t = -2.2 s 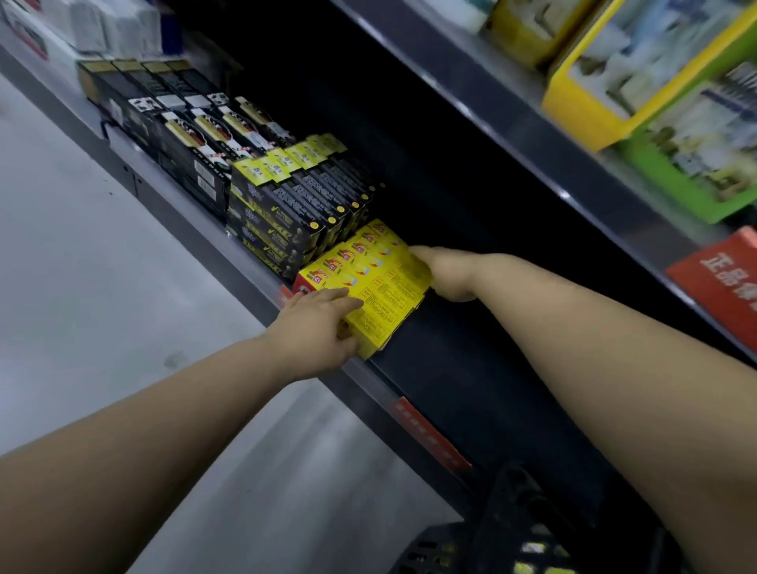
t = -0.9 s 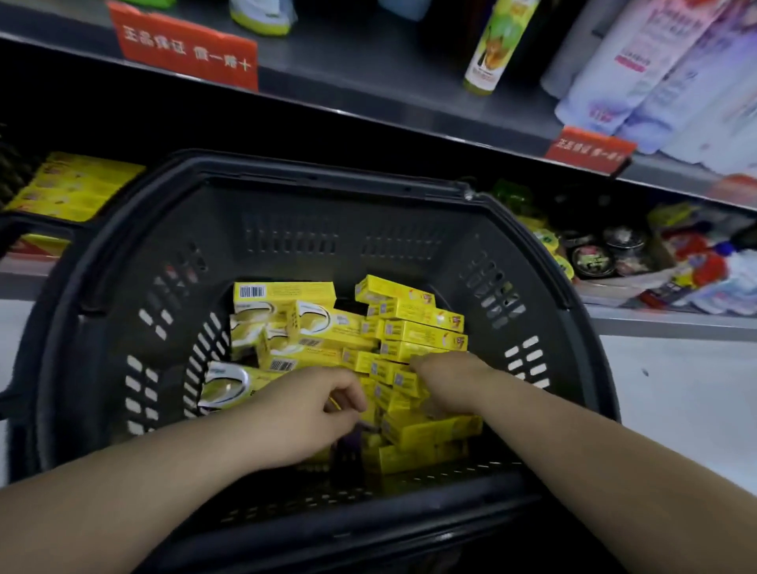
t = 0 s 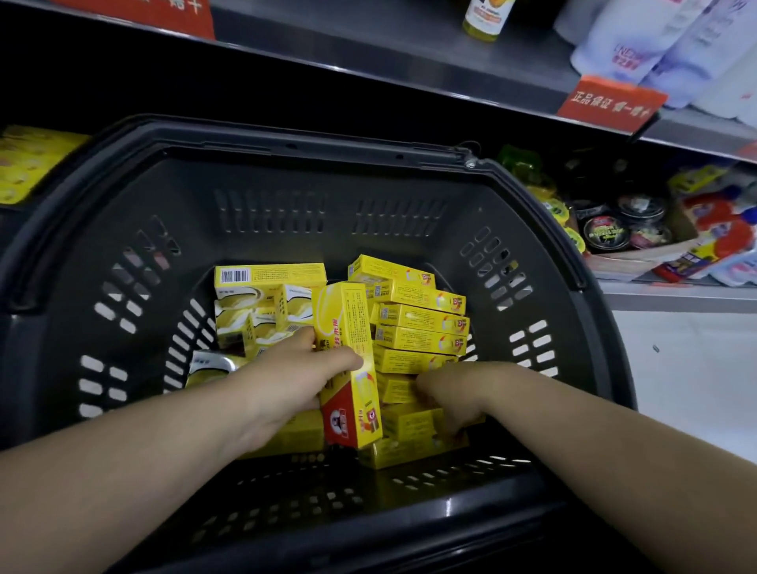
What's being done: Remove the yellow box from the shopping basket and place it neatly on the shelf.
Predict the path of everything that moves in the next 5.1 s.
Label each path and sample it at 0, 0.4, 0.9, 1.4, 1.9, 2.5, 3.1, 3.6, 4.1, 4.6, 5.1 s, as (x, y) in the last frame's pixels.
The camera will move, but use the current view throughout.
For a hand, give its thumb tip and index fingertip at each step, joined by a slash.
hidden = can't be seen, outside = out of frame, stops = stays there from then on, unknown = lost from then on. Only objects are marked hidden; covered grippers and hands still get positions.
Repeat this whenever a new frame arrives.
yellow box with red end: (348, 365) (329, 359) (335, 352) (308, 354) (303, 347) (298, 313) (246, 252) outside outside outside outside
yellow box with red end: (416, 421) (410, 420) (383, 356) (344, 357) (340, 348) (336, 311) (293, 251) outside outside outside outside
yellow box with red end: (422, 320) (422, 320) (422, 320) (422, 320) (409, 318) (374, 311) (344, 290) outside (0, 103) (56, 120) hidden
left hand: (363, 356)/(361, 338) (340, 354)/(338, 341) (357, 332)/(365, 324) (351, 357)/(318, 329) (353, 346)/(309, 316) (336, 307)/(322, 289) (309, 272)/(293, 238) outside outside outside outside
right hand: (444, 435)/(425, 400) (431, 437)/(398, 401) (358, 308)/(389, 316) (442, 374)/(438, 336) (414, 332)/(416, 273) (346, 250)/(351, 277) (327, 242)/(323, 226) (37, 53)/(113, 106) (52, 104)/(73, 84) (79, 106)/(87, 97) outside

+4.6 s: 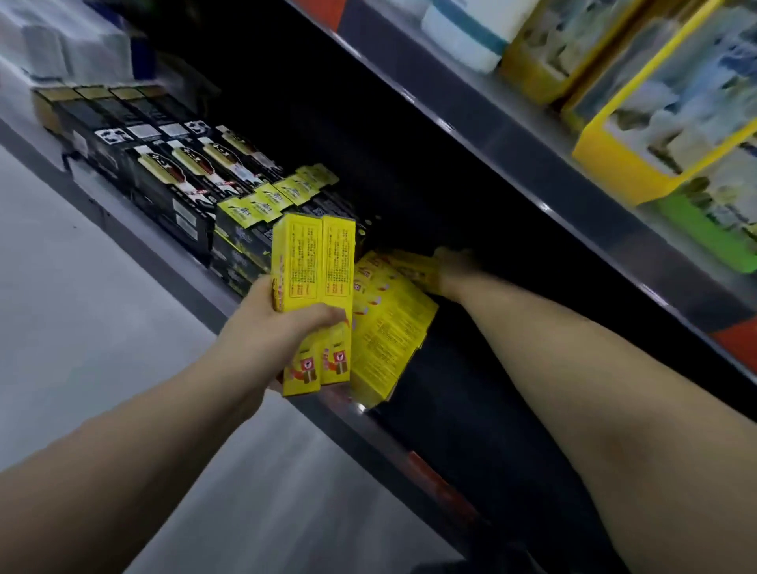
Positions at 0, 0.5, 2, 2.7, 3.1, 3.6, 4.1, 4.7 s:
yellow box with red end: (298, 304) (311, 319) (292, 321) (350, 343) (348, 342) (361, 333) stops
yellow box with red end: (337, 301) (353, 313) (350, 321) (371, 310) stops
left hand: (345, 314)/(310, 283) (361, 331)/(342, 304) (307, 296)/(299, 311) (335, 367)/(325, 340) (346, 368)/(318, 319) (462, 381)/(478, 356) unknown
right hand: (433, 268)/(436, 259) (381, 330)/(364, 232) (349, 360)/(359, 252) (380, 333)/(388, 297) (379, 384)/(387, 297) (481, 373)/(478, 347) outside outside

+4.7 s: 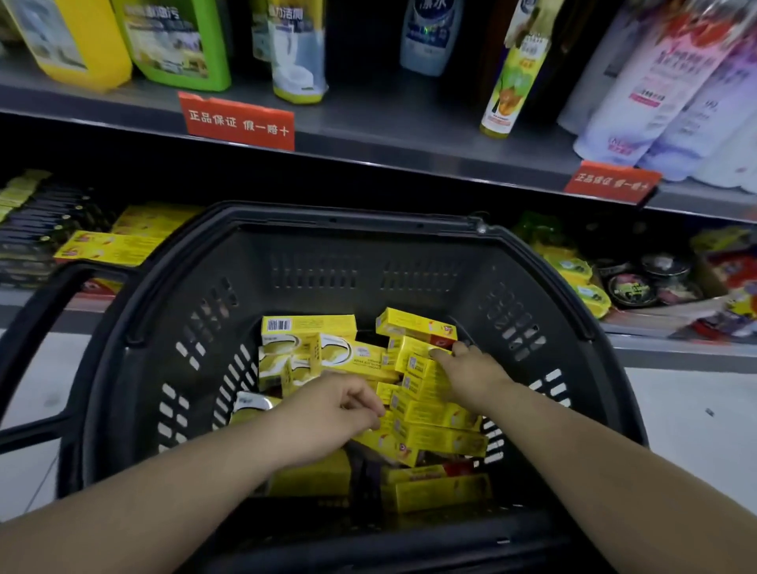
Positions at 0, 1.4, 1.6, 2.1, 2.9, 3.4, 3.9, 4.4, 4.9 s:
yellow box with red end: (426, 353) (341, 379) (345, 380) (341, 381) (325, 376) (262, 359) (55, 289) outside outside
yellow box with red end: (428, 372) (425, 357) (423, 363) (371, 372) (360, 363) (318, 330) (163, 263) outside (19, 251)
yellow box with red end: (431, 392) (431, 392) (428, 385) (421, 370) (424, 364) (369, 337) (298, 280) (83, 198) (140, 202)
left hand: (380, 412)/(388, 416) (370, 369)/(347, 356) (375, 362)/(350, 351) (370, 379)/(350, 365) (360, 363)/(354, 361) (327, 337)/(315, 319) (176, 252)/(135, 256) outside (14, 248)/(10, 262)
right hand: (447, 387)/(433, 349) (437, 414)/(421, 366) (388, 357)/(407, 349) (393, 342)/(387, 352) (391, 323)/(404, 320) (355, 269)/(361, 276) (317, 238)/(336, 258) (74, 131)/(150, 192) (139, 184)/(184, 187)

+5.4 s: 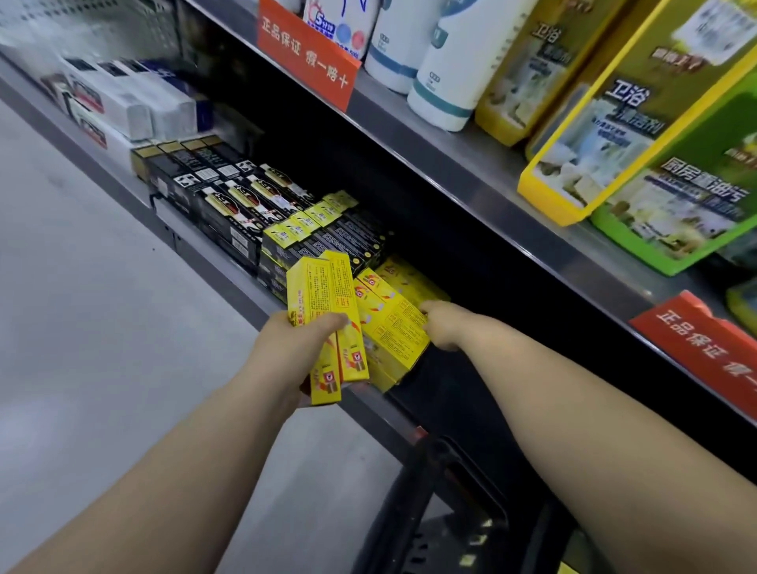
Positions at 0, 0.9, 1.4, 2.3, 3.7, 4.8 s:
yellow box with red end: (316, 331) (318, 327) (344, 325) (414, 276) (445, 306) (445, 306)
yellow box with red end: (345, 317) (428, 262) (405, 288) stops
left hand: (345, 310)/(330, 319) (347, 310)/(334, 325) (368, 317)/(348, 326) (396, 379)/(374, 336) outside outside
right hand: (428, 328)/(425, 313) (438, 298)/(465, 277) (442, 326)/(427, 290) (433, 297)/(431, 274) outside outside

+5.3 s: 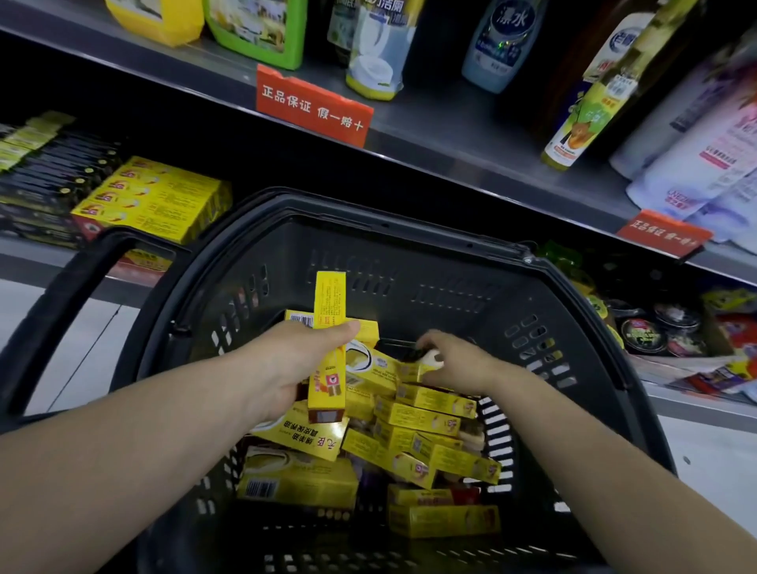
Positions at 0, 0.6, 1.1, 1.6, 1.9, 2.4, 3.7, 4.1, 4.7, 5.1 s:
yellow box with red end: (329, 346) (328, 333) (326, 337) (324, 317) (277, 257) (81, 180) (75, 221) (87, 217) (104, 215) (88, 211)
yellow box with red end: (420, 368) (413, 356) (362, 341) (362, 322) (320, 259) (138, 176) (112, 213) (125, 210) (168, 223) (198, 142)
yellow box with red end: (436, 401) (436, 401) (436, 401) (437, 371) (347, 245) (142, 189) (177, 163) (161, 156) (177, 163) (177, 163)
left hand: (363, 323)/(351, 344) (364, 320)/(353, 330) (368, 331)/(359, 332) (368, 308)/(351, 307) (318, 237)/(317, 251) (111, 135)/(141, 165) (80, 191)/(83, 212) (99, 197)/(93, 215) (107, 180)/(137, 209) (82, 183)/(86, 202)
right hand: (417, 377)/(411, 342) (416, 366)/(414, 360) (430, 362)/(418, 341) (413, 367)/(425, 370) (346, 206)/(328, 247) (168, 147)/(177, 179) (194, 174)/(208, 167) (174, 180)/(161, 138) (167, 206)/(154, 171) (218, 147)/(222, 124)

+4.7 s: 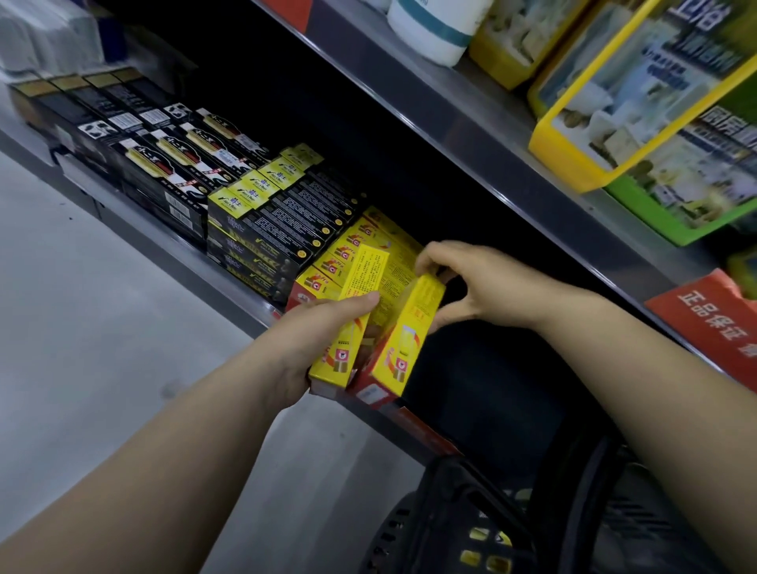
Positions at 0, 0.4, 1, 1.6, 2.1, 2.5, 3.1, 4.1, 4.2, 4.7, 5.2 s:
yellow box with red end: (350, 320) (327, 299) (338, 309) (380, 296) (351, 290) stops
yellow box with red end: (400, 340) (438, 229) (406, 228) stops
left hand: (385, 295)/(372, 309) (340, 270)/(327, 285) (354, 278)/(327, 295) (333, 280)/(293, 275) (351, 318)/(330, 299) (357, 314)/(347, 291) (726, 564)/(751, 571) outside outside outside outside
right hand: (420, 332)/(414, 277) (469, 253)/(477, 223) (432, 252)/(426, 243) (390, 309)/(412, 280) (366, 325)/(388, 290) (376, 342)/(389, 289) (656, 528)/(649, 489) outside outside outside outside

